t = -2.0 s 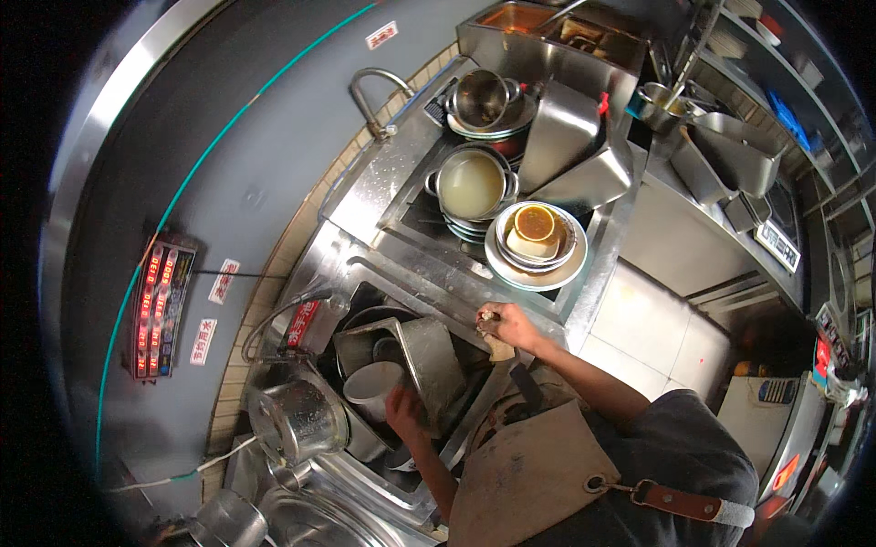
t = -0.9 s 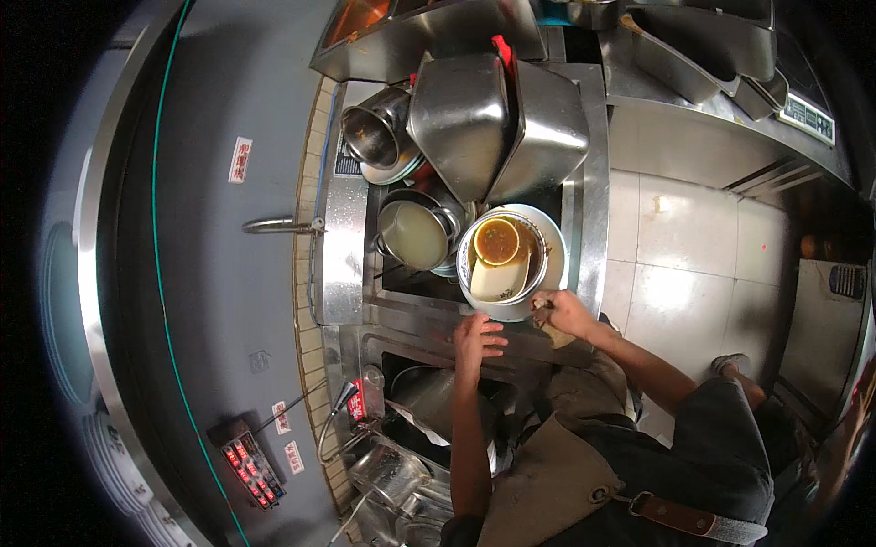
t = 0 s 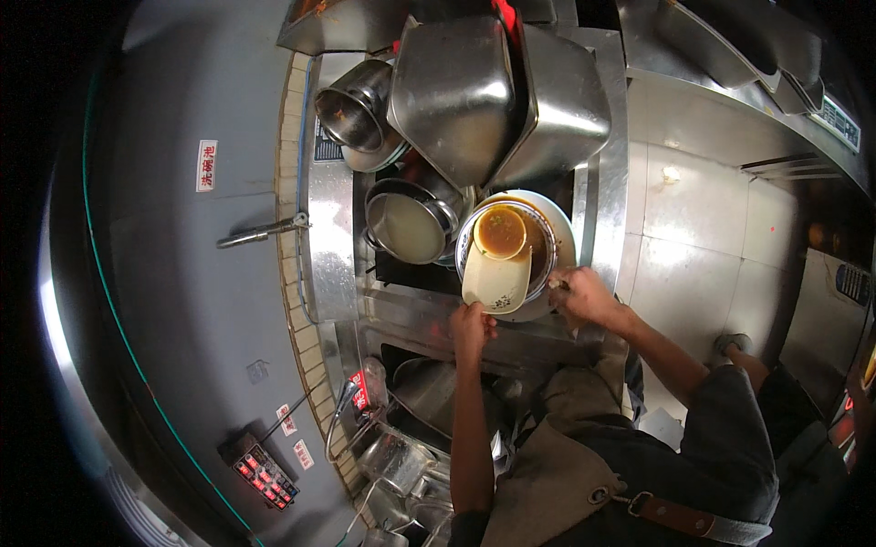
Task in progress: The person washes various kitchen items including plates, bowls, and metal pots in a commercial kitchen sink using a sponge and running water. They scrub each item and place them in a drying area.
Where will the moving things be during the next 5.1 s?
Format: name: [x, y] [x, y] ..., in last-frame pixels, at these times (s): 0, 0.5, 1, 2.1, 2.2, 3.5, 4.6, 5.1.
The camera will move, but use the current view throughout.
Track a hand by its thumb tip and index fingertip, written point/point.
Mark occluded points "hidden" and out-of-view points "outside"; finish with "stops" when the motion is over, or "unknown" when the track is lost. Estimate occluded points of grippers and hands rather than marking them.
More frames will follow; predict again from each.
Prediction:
cream oblong plate: [497, 273] [462, 298] [498, 303] [498, 306] [498, 307] [463, 324] [441, 364] [437, 386]
beige dish rag: [560, 291] [550, 289] [475, 341] [490, 332] [492, 331] [488, 352] [423, 307] [442, 371]
left hand: [479, 303]/[487, 307] [444, 331]/[440, 334] [478, 349]/[481, 338] [508, 361]/[497, 339] [506, 360]/[496, 338] [475, 362]/[468, 349] [439, 398]/[466, 367] [460, 413]/[432, 396]
right hand: [554, 294]/[551, 284] [533, 276]/[530, 268] [488, 366]/[466, 348] [490, 368]/[470, 348] [494, 371]/[471, 352] [484, 354]/[475, 325] [403, 306]/[418, 317] [432, 388]/[424, 367]

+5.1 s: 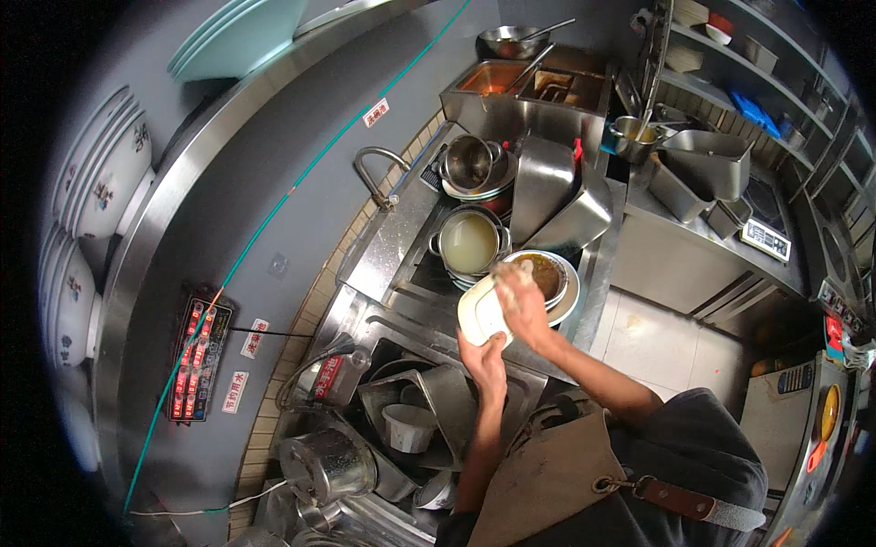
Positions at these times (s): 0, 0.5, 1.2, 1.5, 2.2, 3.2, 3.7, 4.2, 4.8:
cream oblong plate: [486, 310] [474, 346] [503, 327] [512, 327] [474, 348] [474, 353] [439, 374] [401, 436] [426, 435]
beige dish rag: [513, 275] [493, 302] [529, 317] [533, 301] [510, 333] [498, 332] [464, 399] [491, 388] [511, 392]
left hand: [500, 333]/[480, 315] [474, 373]/[457, 357] [517, 359]/[503, 340] [511, 354]/[498, 347] [489, 368]/[472, 349] [473, 374]/[459, 359] [448, 391]/[428, 387] [409, 447]/[393, 456] [435, 441]/[428, 445]
right hand: [499, 289]/[498, 274] [486, 301]/[489, 304] [532, 292]/[524, 291] [534, 281]/[524, 284] [505, 320]/[501, 330] [493, 314]/[486, 321] [451, 382]/[448, 394] [481, 375]/[476, 380] [500, 376]/[500, 383]

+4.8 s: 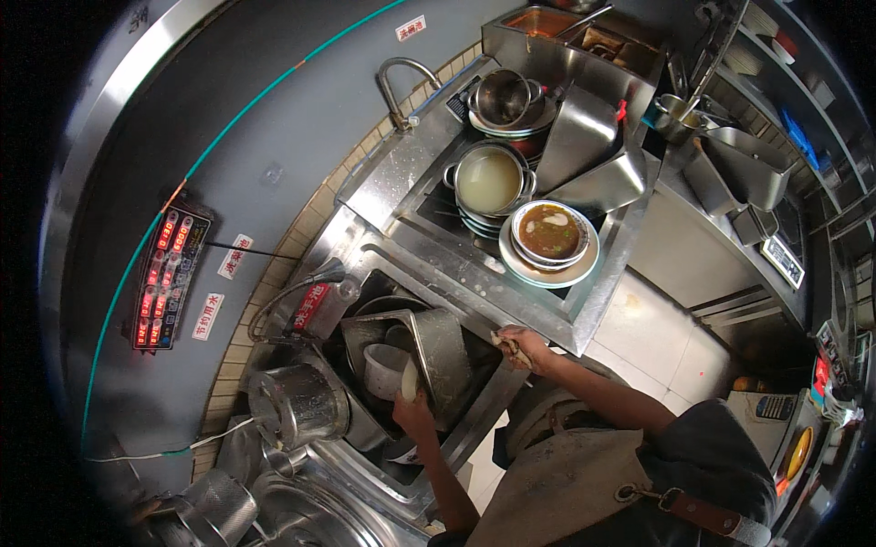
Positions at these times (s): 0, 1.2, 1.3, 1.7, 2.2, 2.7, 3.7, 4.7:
cream oblong plate: [409, 382] hidden hidden hidden hidden hidden [405, 356] [405, 356]
two-handled steel pot: [505, 100] [505, 100] [505, 100] [505, 100] [506, 98] [500, 104] [551, 136] [434, 245]
beige dish rag: [511, 350] [521, 313] [529, 303] [534, 106] [519, 77] [518, 90] [604, 80] [485, 281]
left hand: [419, 391]/[411, 394] [446, 391]/[441, 386] [458, 373]/[453, 367] [515, 356]/[508, 347] [528, 351]/[522, 338] [533, 325]/[528, 318] [512, 212]/[476, 183] [450, 315]/[407, 286]
right hand: [502, 329]/[501, 338] [512, 305]/[509, 309] [523, 295]/[518, 298] [530, 111]/[529, 113] [516, 76]/[524, 73] [521, 90]/[522, 84] [604, 96]/[599, 80] [479, 270]/[471, 263]

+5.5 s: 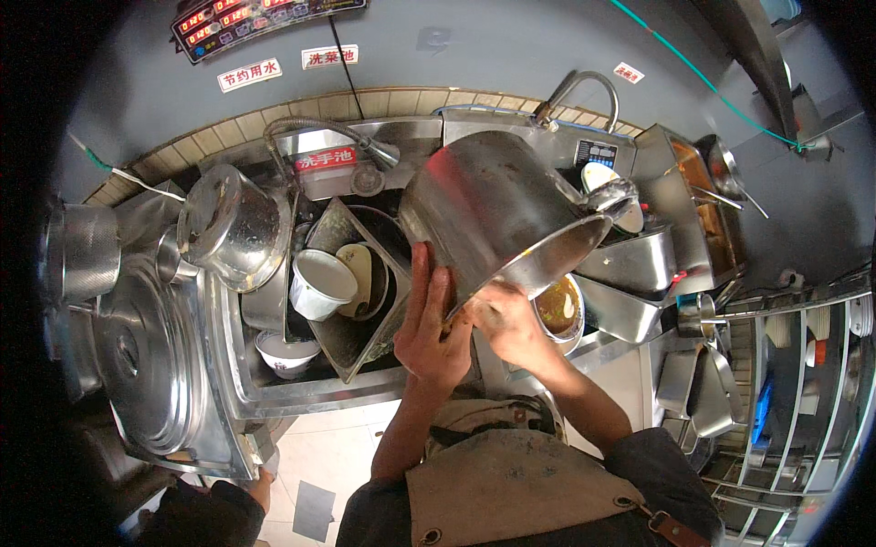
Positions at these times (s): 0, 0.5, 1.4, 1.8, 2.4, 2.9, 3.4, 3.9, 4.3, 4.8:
two-handled steel pot: [502, 219] [548, 228] [550, 213] [533, 212] [554, 221] [529, 244] [532, 223] [511, 232] [535, 255] [504, 268]
beige dish rag: [485, 309] [503, 312] [530, 315] [540, 301] [551, 283] [559, 270] [537, 263] [514, 255] [584, 275] [564, 265]
left hand: [468, 297]/[444, 262] [505, 295]/[512, 268] [517, 276]/[519, 246] [499, 279]/[515, 245] [524, 279]/[557, 237] [517, 282]/[536, 233] [534, 276]/[544, 221] [500, 273]/[482, 222] [477, 284]/[461, 236] [455, 221]/[455, 175]
right hand: [472, 309]/[460, 289] [543, 273]/[535, 260] [518, 345]/[513, 288] [540, 286]/[536, 267] [552, 297]/[540, 268] [559, 276]/[549, 243] [529, 292]/[523, 273] [539, 289]/[524, 273] [594, 298]/[594, 290] [598, 298]/[592, 287]

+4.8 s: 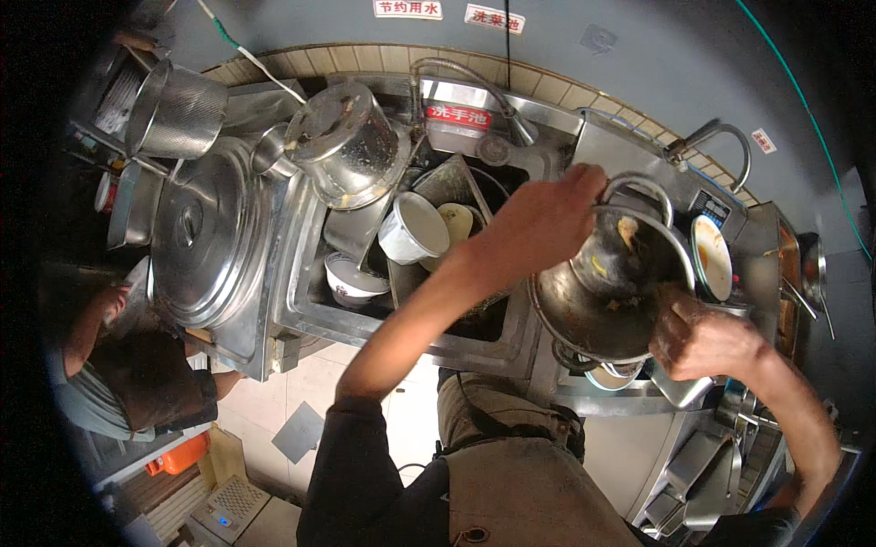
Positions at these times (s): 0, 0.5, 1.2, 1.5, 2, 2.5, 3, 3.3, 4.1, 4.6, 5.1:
two-handled steel pot: [612, 283] [603, 259] [660, 195] [644, 206] [635, 227] [613, 221] [598, 214] [620, 199] [609, 202] [618, 215] [607, 202]
beige dish rag: [662, 304] [644, 288] [647, 246] [608, 247] [632, 266] [645, 244] [608, 247] [631, 245] [636, 225] [605, 263] [557, 250]
left hand: [584, 219]/[599, 176] [617, 216]/[614, 206] [602, 216]/[597, 208] [583, 229]/[579, 220] [582, 238]/[594, 216] [564, 241]/[566, 226] [548, 250]/[539, 245] [576, 246]/[566, 235] [540, 247]/[536, 231] [547, 261]/[536, 209] [539, 255]/[526, 204]
right hand: [679, 347]/[679, 335] [671, 324]/[670, 309] [630, 270]/[632, 227] [598, 284]/[600, 242] [628, 286]/[626, 271] [640, 273]/[638, 241] [596, 278]/[596, 241] [614, 259]/[615, 238] [621, 265]/[623, 221] [607, 312]/[603, 288] [571, 310]/[559, 276]

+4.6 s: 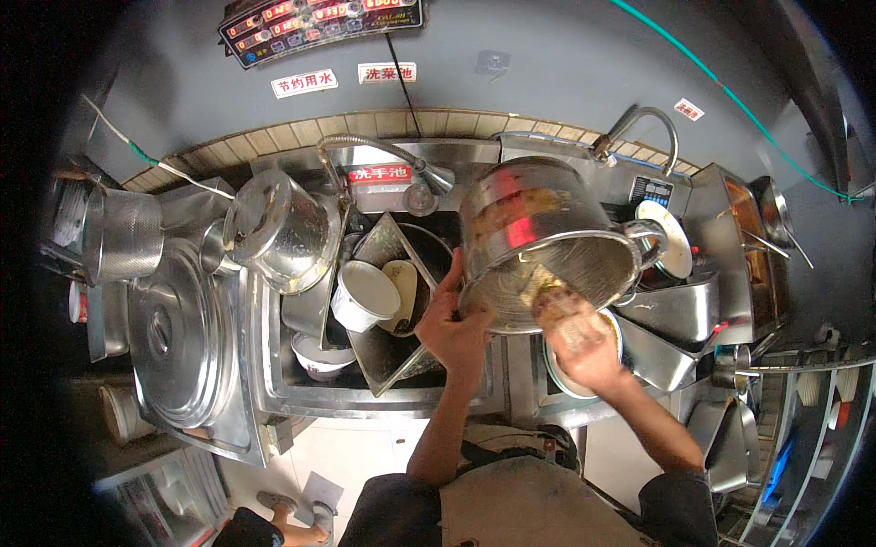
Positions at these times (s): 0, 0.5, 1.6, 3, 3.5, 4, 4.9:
two-handled steel pot: [542, 246] [528, 236] [568, 258] [576, 277] [560, 280] [562, 277] [546, 271]
beige dish rag: [545, 291] [488, 297] [542, 268] [554, 278] [540, 284] [536, 285] [532, 270]
left hand: [481, 310]/[459, 262] [471, 307]/[448, 260] [512, 307]/[507, 277] [531, 323]/[514, 329] [519, 326]/[512, 325] [522, 320]/[501, 322] [504, 316]/[504, 303]
right hand: [558, 338]/[548, 317] [517, 350]/[495, 323] [550, 283]/[546, 266] [564, 278]/[559, 264] [542, 320]/[522, 299] [533, 298]/[535, 293] [530, 301]/[511, 281]

